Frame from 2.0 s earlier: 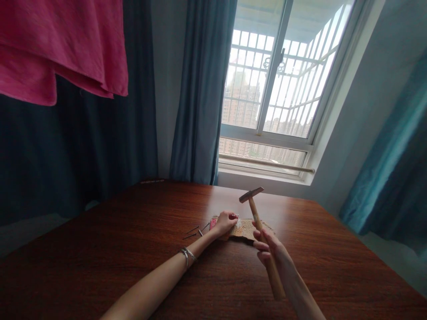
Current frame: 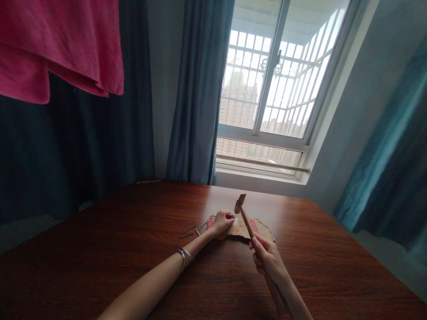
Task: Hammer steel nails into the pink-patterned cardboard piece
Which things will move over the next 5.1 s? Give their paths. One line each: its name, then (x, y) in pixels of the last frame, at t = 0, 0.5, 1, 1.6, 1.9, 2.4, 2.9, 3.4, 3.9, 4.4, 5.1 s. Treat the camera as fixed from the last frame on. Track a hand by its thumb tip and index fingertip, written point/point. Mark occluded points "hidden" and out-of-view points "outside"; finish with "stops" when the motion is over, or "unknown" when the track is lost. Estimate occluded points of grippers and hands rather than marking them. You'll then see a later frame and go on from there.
wooden-handled hammer: (254, 238) (253, 238) (269, 236) (273, 239) (273, 242) (273, 243) stops
steel nail: (187, 236) (187, 236) (187, 236) (187, 236) (187, 236) (187, 236) (187, 236) (187, 236) (187, 236) (190, 234) (239, 240)
left hand: (234, 219)/(235, 219) (234, 219)/(235, 220) (234, 219)/(235, 219) (233, 219)/(235, 219) (233, 219)/(235, 219) (233, 220)/(235, 218) (237, 220)/(236, 211) (212, 214)/(213, 213) (186, 229)/(187, 231) (186, 231)/(187, 231) (236, 242)/(236, 245)
right hand: (253, 238)/(253, 248) (254, 237)/(253, 248) (264, 239)/(263, 230) (274, 247)/(270, 238) (274, 249)/(269, 242) (274, 248)/(271, 245) (274, 250)/(273, 245) (275, 251)/(274, 249) (271, 244)/(269, 236) (270, 243)/(266, 237) (247, 246)/(242, 244)

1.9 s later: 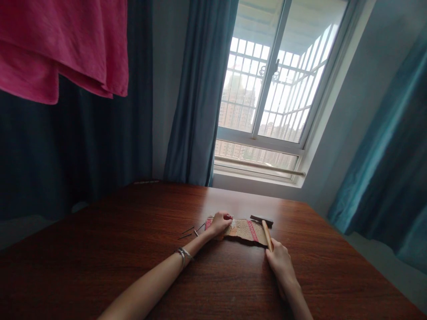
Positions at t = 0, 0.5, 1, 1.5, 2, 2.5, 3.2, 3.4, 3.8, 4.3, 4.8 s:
steel nail: (185, 236) (185, 236) (185, 236) (185, 236) (185, 236) (188, 235) (237, 240) (241, 244) (244, 232) (238, 219) (235, 222)
left hand: (231, 220)/(233, 220) (231, 221)/(233, 220) (235, 221)/(233, 212) (211, 215)/(211, 214) (185, 230)/(186, 232) (185, 231)/(186, 231) (234, 242)/(234, 245) (240, 247)/(240, 249) (232, 228)/(233, 226) (219, 221)/(223, 217) (219, 220)/(223, 216)
right hand: (270, 249)/(266, 242) (270, 248)/(268, 245) (270, 250)/(269, 246) (272, 251)/(270, 249) (268, 245)/(266, 237) (266, 243)/(263, 237) (245, 245)/(240, 244) (243, 246)/(239, 248) (247, 228)/(242, 231) (239, 215)/(236, 217) (236, 218)/(233, 220)

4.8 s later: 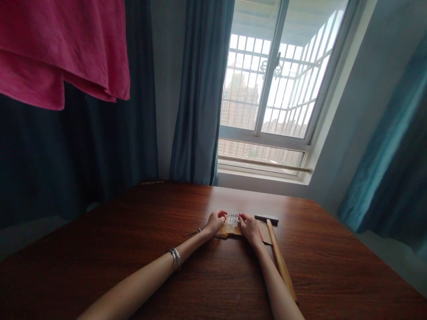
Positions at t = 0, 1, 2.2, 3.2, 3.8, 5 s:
wooden-handled hammer: (275, 244) (275, 244) (274, 241) (258, 237) stops
left hand: (224, 218)/(227, 214) (240, 217)/(239, 216) stops
right hand: (240, 216)/(237, 218) (241, 219)/(237, 221) (272, 237)/(270, 235) (253, 235)/(252, 225) stops

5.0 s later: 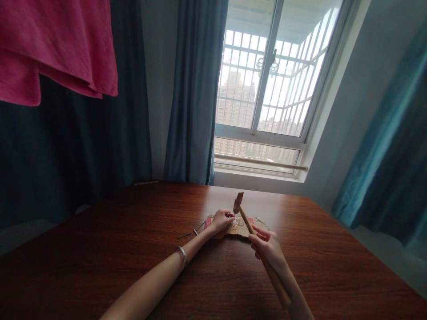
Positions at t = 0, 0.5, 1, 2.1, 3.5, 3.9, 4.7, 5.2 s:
wooden-handled hammer: (254, 236) (256, 237) (256, 237) (251, 235) (252, 237) (249, 237) (255, 236) (275, 235)
left hand: (235, 218)/(235, 218) (235, 218)/(235, 218) (233, 217)/(232, 217) (235, 217)/(233, 219) (234, 217)/(233, 219) (234, 218)/(234, 219) (233, 218)/(234, 219) (235, 220)/(234, 207)
right hand: (250, 235)/(249, 224) (250, 234)/(250, 224) (251, 234)/(250, 223) (248, 233)/(248, 221) (248, 234)/(247, 223) (245, 235)/(245, 224) (251, 232)/(251, 221) (272, 234)/(269, 228)

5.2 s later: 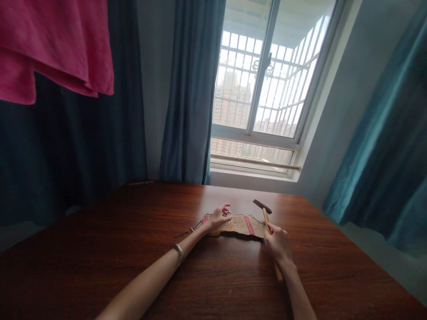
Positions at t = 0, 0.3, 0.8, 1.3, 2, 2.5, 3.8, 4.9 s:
steel nail: (183, 234) (183, 234) (183, 234) (183, 234) (187, 229) (224, 215) (238, 215) (232, 216)
left hand: (231, 218)/(231, 206) (227, 207)/(228, 199) (214, 193)/(216, 193) unknown
right hand: (267, 230)/(264, 225) (271, 234)/(267, 230) (266, 238)/(266, 236) (266, 237)/(267, 239) (267, 235)/(268, 233) (242, 230)/(238, 228) (245, 215)/(244, 214) (234, 214)/(231, 215)

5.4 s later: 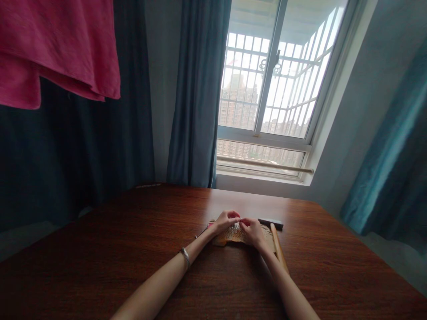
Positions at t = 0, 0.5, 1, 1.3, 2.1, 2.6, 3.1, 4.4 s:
wooden-handled hammer: (278, 246) (278, 246) (278, 246) (278, 248) (273, 239) (266, 241) stops
right hand: (241, 222)/(238, 223) (241, 223)/(238, 225) (259, 226)/(256, 224) (278, 244)/(280, 244) (268, 235)/(267, 238) (262, 240)/(262, 243) stops

